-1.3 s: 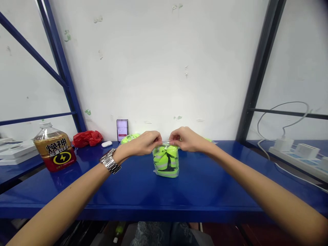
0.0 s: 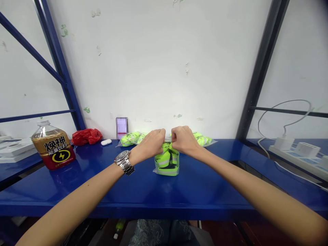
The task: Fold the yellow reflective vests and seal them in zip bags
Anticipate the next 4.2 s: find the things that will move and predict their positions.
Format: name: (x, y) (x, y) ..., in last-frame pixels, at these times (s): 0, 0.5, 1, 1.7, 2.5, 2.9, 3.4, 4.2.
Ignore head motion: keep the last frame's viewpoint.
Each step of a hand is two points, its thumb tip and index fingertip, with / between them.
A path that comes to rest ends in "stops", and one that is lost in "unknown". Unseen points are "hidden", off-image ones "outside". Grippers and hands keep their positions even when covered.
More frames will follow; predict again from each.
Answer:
left hand: (156, 146)/(163, 142) (165, 141)/(164, 143) (167, 144)/(163, 146) (165, 146)/(163, 147) (165, 144)/(165, 146) (165, 144)/(164, 146) (165, 144)/(164, 148) (163, 142)/(160, 145)

